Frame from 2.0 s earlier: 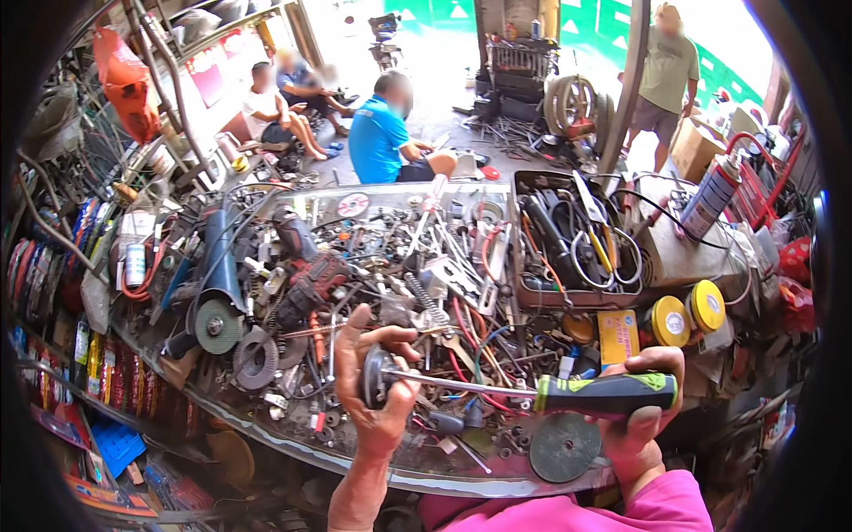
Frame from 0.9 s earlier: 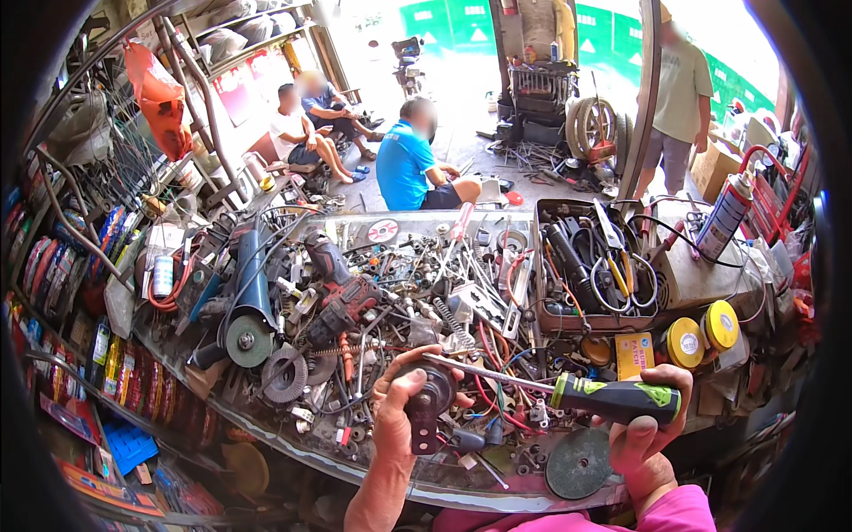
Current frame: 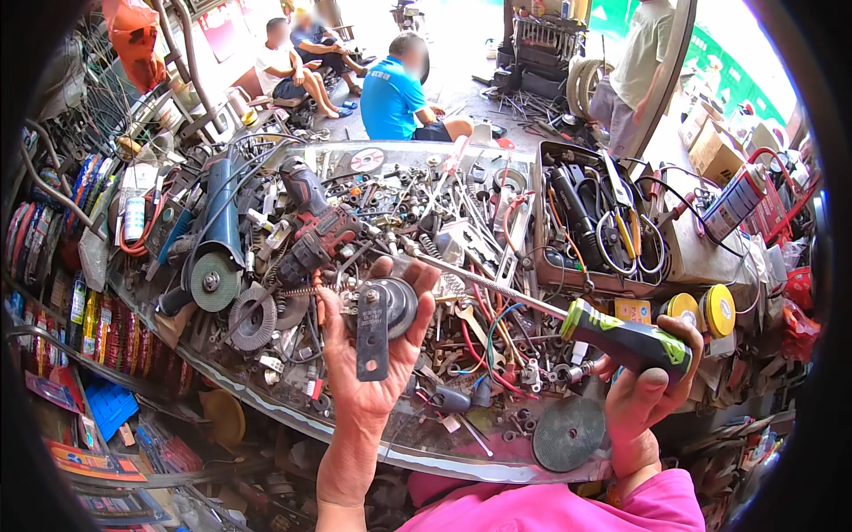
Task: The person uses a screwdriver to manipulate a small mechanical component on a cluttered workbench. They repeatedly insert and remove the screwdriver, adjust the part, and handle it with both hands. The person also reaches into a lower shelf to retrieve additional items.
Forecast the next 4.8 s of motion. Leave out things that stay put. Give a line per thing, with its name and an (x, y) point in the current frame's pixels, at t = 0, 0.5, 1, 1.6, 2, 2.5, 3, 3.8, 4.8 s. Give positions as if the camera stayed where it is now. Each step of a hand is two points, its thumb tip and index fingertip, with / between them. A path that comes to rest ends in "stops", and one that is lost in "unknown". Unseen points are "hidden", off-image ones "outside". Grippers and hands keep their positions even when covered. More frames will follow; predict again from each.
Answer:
green and black screwdriver: (576, 321) (547, 327) (438, 104) (575, 303) (554, 313) (552, 307) (568, 298) (543, 317) (564, 312)
round black horn with metal bracket: (383, 311) (372, 332) (385, 323) (403, 321) (404, 329) (396, 319) (389, 286) (400, 294) (362, 301)
left hand: (314, 290)/(381, 262) (300, 304)/(401, 282) (322, 293)/(409, 279) (363, 299)/(411, 279) (372, 309)/(409, 288) (376, 297)/(390, 283) (390, 300)/(369, 260) (415, 315)/(386, 272) (318, 288)/(356, 271)
right hand: (663, 385)/(663, 309) (624, 380)/(637, 316) (489, 162)/(524, 110) (660, 333)/(644, 302) (636, 321)/(620, 302) (630, 316)/(614, 301) (646, 313)/(626, 294) (621, 324)/(611, 301) (652, 318)/(631, 298)

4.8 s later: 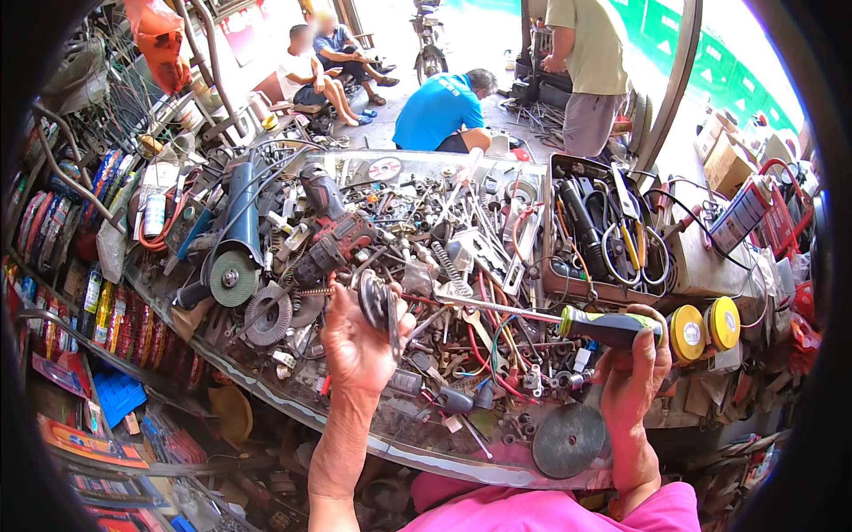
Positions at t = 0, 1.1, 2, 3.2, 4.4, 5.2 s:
green and black screwdriver: (568, 321) (569, 334) (585, 310) (542, 349) (541, 375) (538, 378)
round black horn with metal bracket: (377, 302) (397, 323) (421, 326) (370, 323) (391, 317) (390, 321)
left hand: (335, 288)/(372, 274) (348, 281)/(426, 291) (383, 280)/(459, 289) (311, 287)/(395, 277) (421, 327)/(415, 279) (415, 332)/(413, 280)
right hand: (653, 328)/(634, 309) (649, 340)/(637, 311) (653, 328)/(643, 308) (560, 390)/(604, 348) (558, 427)/(617, 369) (559, 424)/(612, 368)

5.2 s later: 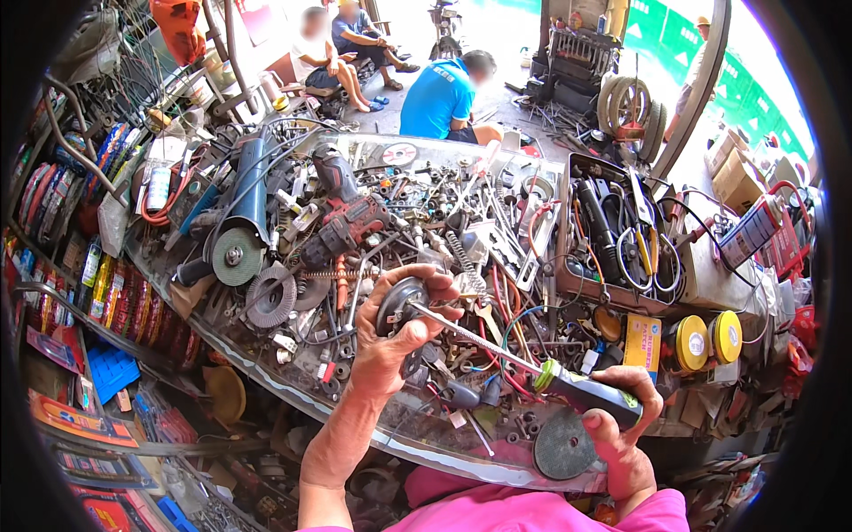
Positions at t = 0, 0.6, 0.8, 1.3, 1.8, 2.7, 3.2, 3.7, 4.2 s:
green and black screwdriver: (547, 376) (552, 373) (552, 374) (543, 373) (556, 373) (556, 372) (560, 373) (570, 362) (590, 141)
round black horn with metal bracket: (402, 310) (402, 312) (400, 312) (391, 319) (406, 322) (405, 321) (409, 324) (409, 325) (429, 321)
left hand: (430, 323)/(428, 268) (437, 322)/(425, 270) (437, 322)/(423, 272) (435, 321)/(418, 280) (444, 314)/(431, 277) (444, 315)/(430, 278) (450, 315)/(436, 280) (449, 309)/(435, 280) (471, 313)/(459, 287)
right hand: (565, 425)/(621, 371) (579, 414)/(622, 362) (580, 416)/(618, 365) (581, 405)/(597, 371) (617, 393)/(607, 372) (622, 399)/(620, 362) (626, 394)/(623, 370) (649, 374)/(638, 358) (611, 138)/(623, 160)

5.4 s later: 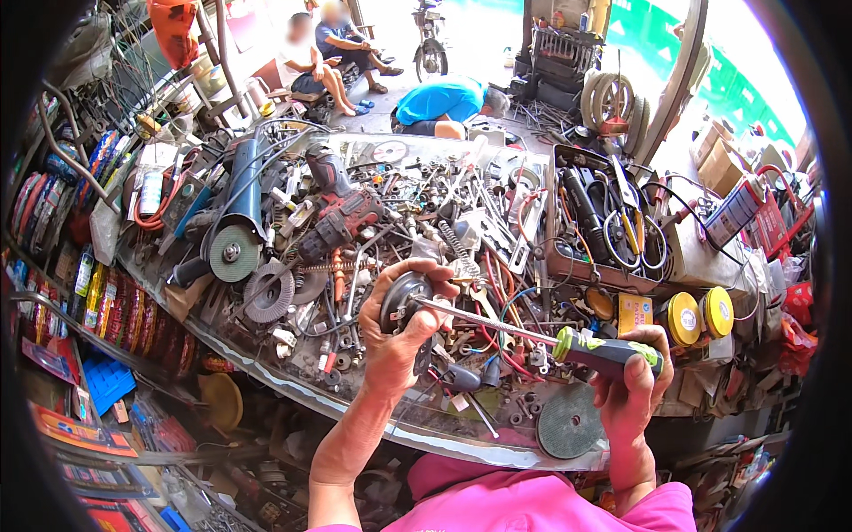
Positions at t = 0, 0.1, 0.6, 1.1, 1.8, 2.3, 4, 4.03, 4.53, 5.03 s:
green and black screwdriver: (564, 344) (565, 344) (563, 353) (562, 350) (385, 165) (509, 184) (727, 289) (726, 290) (491, 392) (476, 413)
round black horn with metal bracket: (406, 305) (408, 304) (402, 314) (409, 312) (398, 292) (416, 292) (426, 310) (428, 311) (439, 310) (439, 314)
left hand: (438, 310)/(426, 263) (439, 311)/(427, 265) (443, 306)/(425, 272) (451, 305)/(434, 275) (432, 278)/(410, 254) (444, 283)/(430, 259) (461, 305)/(447, 276) (462, 305)/(448, 274) (471, 304)/(458, 277) (475, 307)/(460, 279)
right hand: (640, 357)/(628, 337) (639, 355)/(627, 336) (632, 374)/(625, 346) (638, 360)/(625, 343) (393, 192)/(414, 157) (518, 220)/(551, 190) (720, 336)/(748, 326) (719, 344)/(749, 332) (513, 456)/(553, 418) (501, 466)/(536, 424)

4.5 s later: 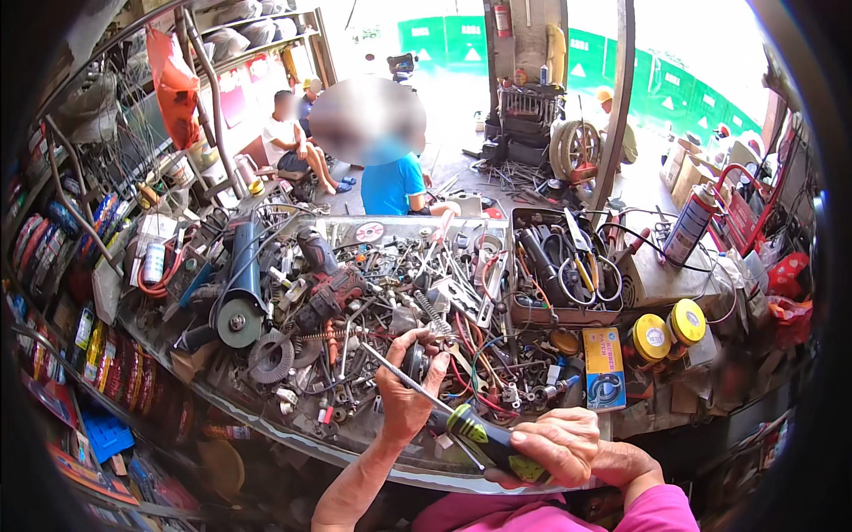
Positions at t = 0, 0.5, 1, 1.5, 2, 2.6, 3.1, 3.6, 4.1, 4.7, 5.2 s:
green and black screwdriver: (459, 419) (451, 439) (459, 427) (461, 424) (457, 424) (585, 333) (723, 424) (706, 454) (634, 98) (644, 364) (634, 346)
round black horn with metal bracket: (417, 363) (418, 367) (417, 369) (419, 370) (417, 368) (398, 316) (557, 149) (571, 185) (534, 359) (412, 354) (344, 325)
left hand: (443, 356)/(430, 335) (447, 359)/(432, 336) (448, 360)/(432, 337) (450, 363)/(434, 340) (449, 362)/(433, 339) (435, 313)/(418, 293) (587, 158)/(573, 156) (599, 198)/(585, 191) (582, 382)/(573, 332) (449, 360)/(441, 331) (372, 318)/(366, 295)
right hand: (488, 473)/(513, 434) (482, 485)/(501, 441) (489, 471)/(511, 423) (493, 465)/(510, 418) (489, 467)/(504, 422) (593, 390)/(633, 352) (731, 460)/(747, 445) (724, 481)/(737, 462) (610, 105)/(621, 110) (667, 404)/(689, 363) (646, 401)/(682, 358)

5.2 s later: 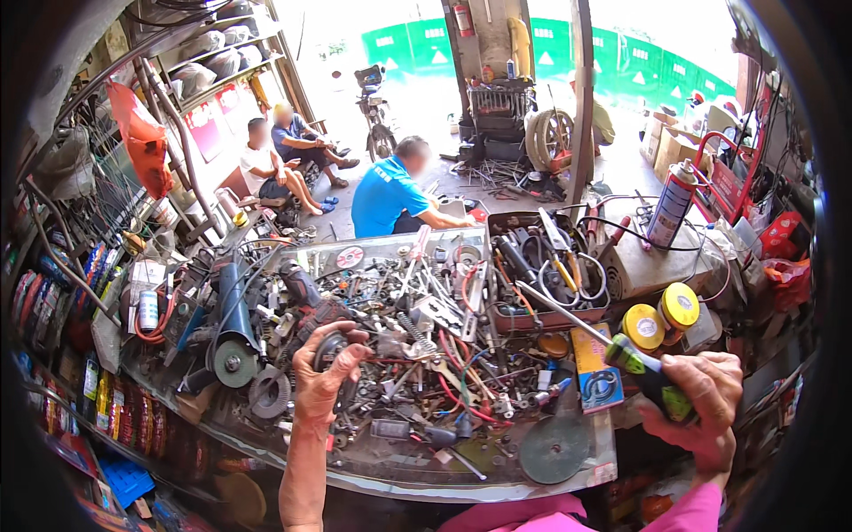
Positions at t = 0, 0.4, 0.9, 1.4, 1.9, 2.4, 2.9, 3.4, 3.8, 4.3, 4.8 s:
green and black screwdriver: (619, 351) (384, 287) (448, 267) (674, 245) (515, 295) (327, 308) (346, 346) (351, 340) (400, 365) (486, 388) (477, 404)
round black horn with metal bracket: (333, 356) (234, 304) (307, 231) (358, 266) (355, 289) (320, 328) (336, 328) (329, 327) (340, 323) (355, 335) (365, 344)
left hand: (358, 347)/(351, 324) (248, 283)/(245, 274) (320, 216)/(319, 225) (368, 232)/(372, 231) (377, 279)/(379, 271) (334, 316)/(328, 305) (356, 316)/(353, 307) (347, 312)/(343, 302) (363, 319)/(359, 301) (385, 345)/(378, 313) (391, 365)/(392, 322)
right hand: (637, 403)/(670, 361) (407, 326)/(402, 297) (448, 282)/(464, 274) (672, 256)/(690, 252) (539, 354)/(558, 309) (290, 379)/(301, 367) (332, 379)/(350, 366) (351, 394)/(370, 375) (394, 431)/(429, 399) (496, 440)/(541, 393) (493, 454)/(535, 402)

